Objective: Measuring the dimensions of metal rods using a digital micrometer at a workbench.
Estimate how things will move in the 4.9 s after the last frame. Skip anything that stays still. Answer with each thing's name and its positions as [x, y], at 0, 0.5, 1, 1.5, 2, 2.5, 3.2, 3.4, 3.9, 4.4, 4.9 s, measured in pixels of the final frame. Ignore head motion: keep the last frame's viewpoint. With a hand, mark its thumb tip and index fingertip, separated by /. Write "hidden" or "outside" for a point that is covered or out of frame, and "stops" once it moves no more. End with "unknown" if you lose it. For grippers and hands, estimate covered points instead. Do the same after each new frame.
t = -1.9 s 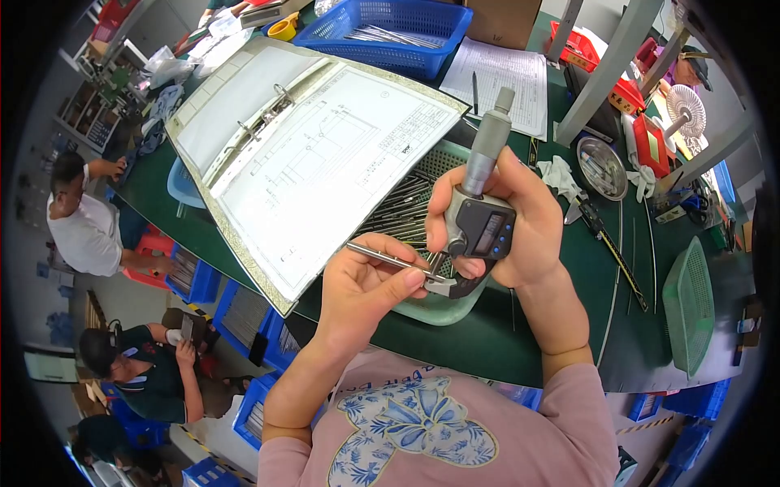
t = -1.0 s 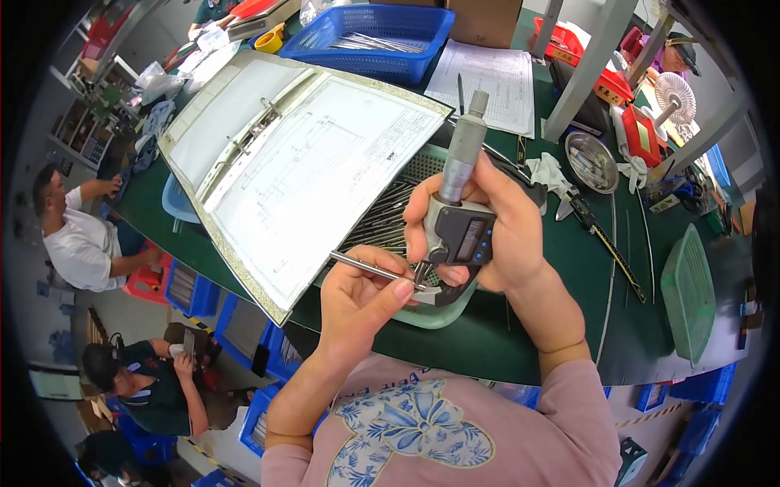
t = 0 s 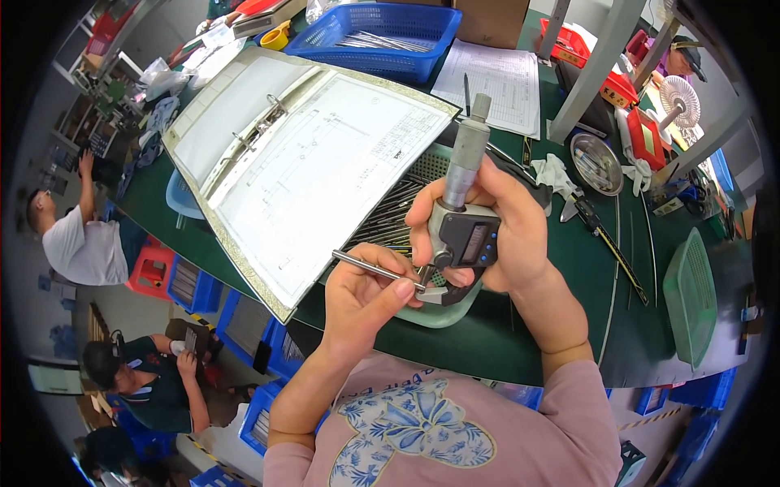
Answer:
digital micrometer: [462, 225] [461, 226] [453, 200] [447, 209] [439, 221] [434, 224] [435, 217] [449, 201] [459, 222] [463, 231] [456, 240]
metal rod: [379, 270] [378, 271] [374, 262] [350, 260] [357, 266] [348, 265] [371, 254] [389, 229] [424, 247] [423, 260] [415, 268]
left hand: [408, 285]/[399, 266] [406, 285]/[397, 267] [394, 257]/[382, 250] [371, 261]/[361, 254] [377, 265]/[368, 258] [368, 260]/[362, 251] [381, 258]/[375, 249] [392, 253]/[385, 245] [414, 295]/[408, 273] [428, 294]/[409, 284] [418, 290]/[408, 280]
right hand: [487, 150]/[417, 212] [481, 160]/[420, 217] [477, 142]/[420, 180] [451, 156]/[414, 181] [434, 179]/[412, 188] [422, 195]/[412, 190] [422, 213]/[417, 195] [428, 213]/[431, 192] [427, 249]/[433, 211] [430, 254]/[437, 216] [426, 265]/[430, 227]

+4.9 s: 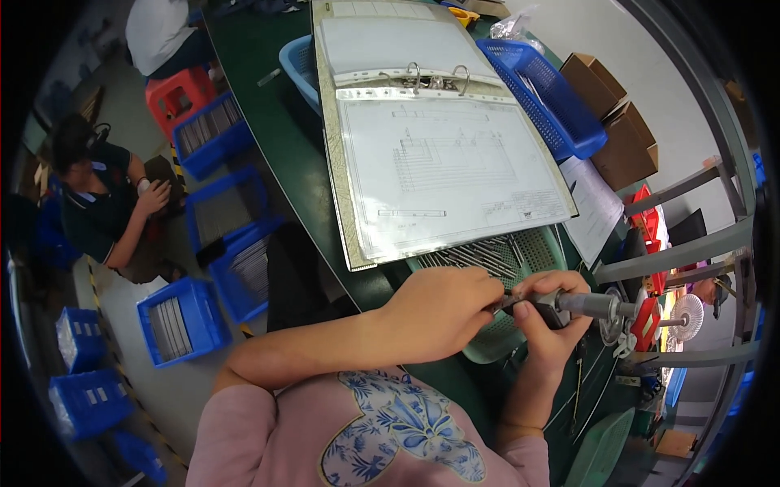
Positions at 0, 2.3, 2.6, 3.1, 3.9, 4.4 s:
digital micrometer: [553, 307] [510, 290] stops
metal rod: [502, 303] [482, 249] stops
left hand: [485, 319]/[485, 307] [478, 268]/[478, 261] [477, 268]/[478, 259] unknown
right hand: [516, 307]/[543, 285] [484, 289]/[503, 248] [483, 289]/[501, 247] stops

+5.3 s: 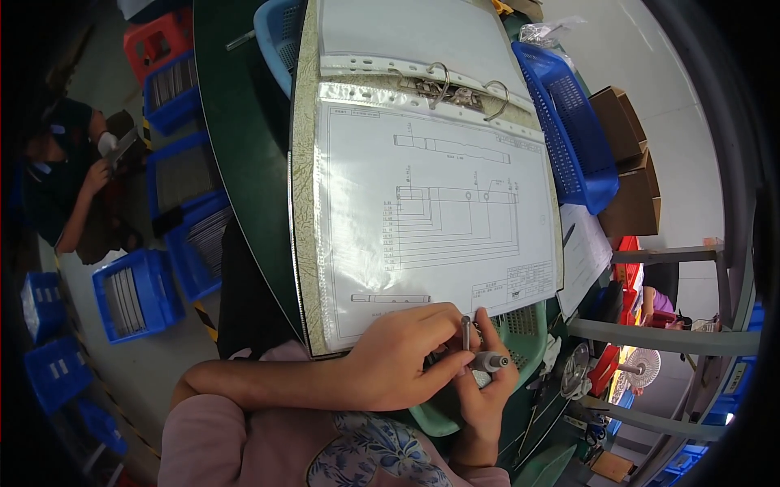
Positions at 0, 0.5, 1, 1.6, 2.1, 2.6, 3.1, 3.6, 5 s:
digital micrometer: [480, 365] [481, 365] [481, 365] [479, 363] [479, 362] [479, 356] [539, 380] [538, 383] [527, 379]
metal rod: [466, 336] [467, 336] [465, 336] [466, 333] [466, 333] [463, 329] [469, 332] [465, 369] [447, 367]
left hand: [459, 358]/[463, 344] [466, 358]/[458, 348] [466, 356]/[459, 347] [465, 355]/[458, 346] [464, 353]/[458, 344] [461, 350]/[461, 339] [480, 355]/[485, 338] [475, 383]/[473, 368] [459, 381]/[457, 364]
right hand: [452, 360]/[485, 312] [454, 360]/[485, 313] [453, 359]/[485, 311] [454, 357]/[486, 311] [454, 357]/[485, 310] [456, 352]/[485, 307] [587, 364]/[534, 360] [583, 360]/[544, 367] [575, 350]/[526, 362]

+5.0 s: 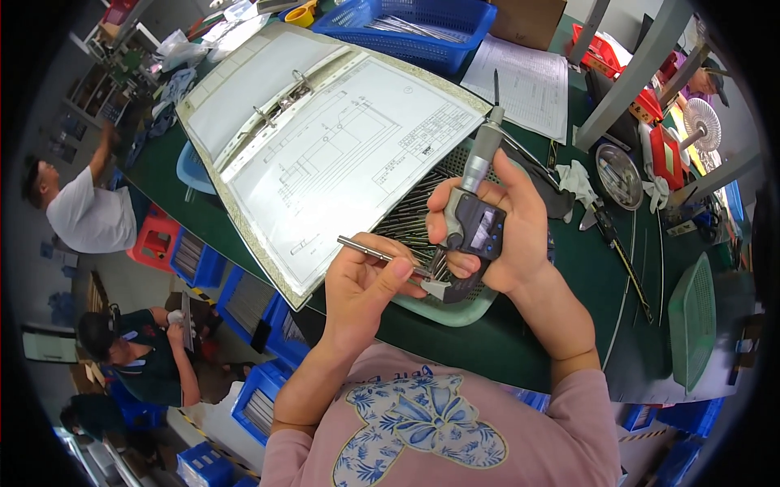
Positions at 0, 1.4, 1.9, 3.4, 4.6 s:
metal rod: [385, 258] [382, 258] [398, 248] [401, 244] [390, 253]
left hand: [403, 262]/[402, 251] [404, 269]/[400, 251] [425, 259]/[418, 247] [426, 255]/[422, 246] [410, 262]/[408, 248]

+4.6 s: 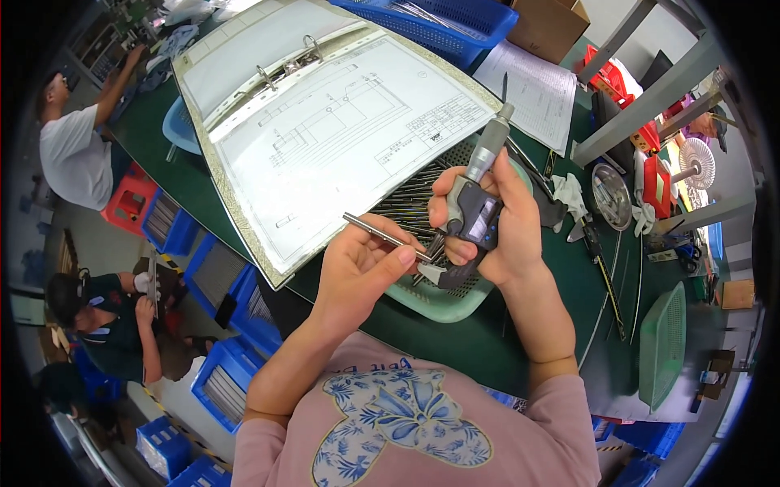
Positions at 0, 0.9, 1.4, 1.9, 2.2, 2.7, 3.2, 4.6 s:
digital micrometer: [473, 203] [474, 204] [477, 206] [477, 205] [477, 207] [477, 206] [473, 208] [495, 209]
metal rod: [388, 239] [393, 242] [401, 246] [402, 248] [402, 250] [405, 249] [401, 251] [413, 257]
left hand: [407, 250]/[406, 236] [391, 240]/[394, 228] [400, 247]/[402, 234] [401, 247]/[402, 236] [401, 248]/[403, 237] [406, 252]/[407, 238] [400, 252]/[402, 238] [416, 263]/[424, 248]
right hand: [505, 149]/[442, 184] [507, 147]/[442, 190] [510, 149]/[446, 191] [506, 150]/[446, 187] [507, 150]/[444, 187] [510, 148]/[446, 189] [510, 149]/[440, 194] [509, 171]/[463, 190]

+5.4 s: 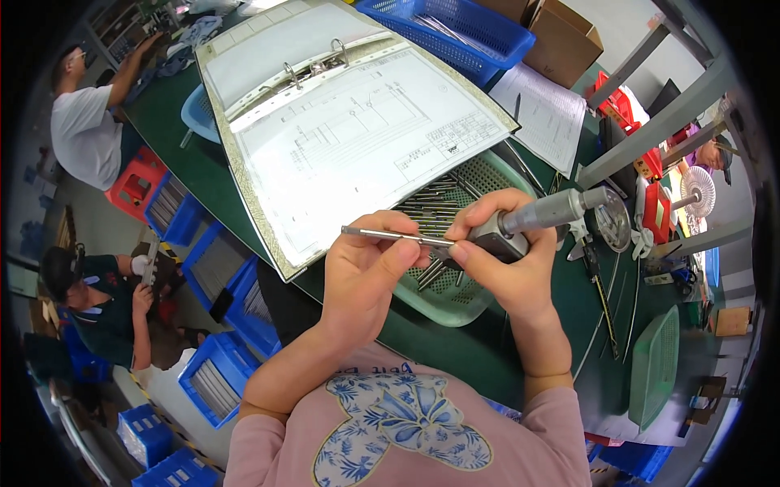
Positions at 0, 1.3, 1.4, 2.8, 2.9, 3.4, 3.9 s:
metal rod: [399, 236] [421, 254] [421, 254] [406, 259] [406, 261] [402, 256] [414, 252]
left hand: [410, 253]/[410, 227] [445, 273]/[444, 256] [445, 273]/[444, 256] [430, 279]/[430, 258] [428, 280]/[429, 259] [425, 278]/[423, 254] [439, 272]/[437, 256]
right hand: [455, 249]/[471, 220] [552, 170]/[490, 203] [551, 171]/[490, 204] [540, 165]/[471, 213] [539, 164]/[467, 213] [521, 169]/[461, 212] [532, 168]/[471, 205]

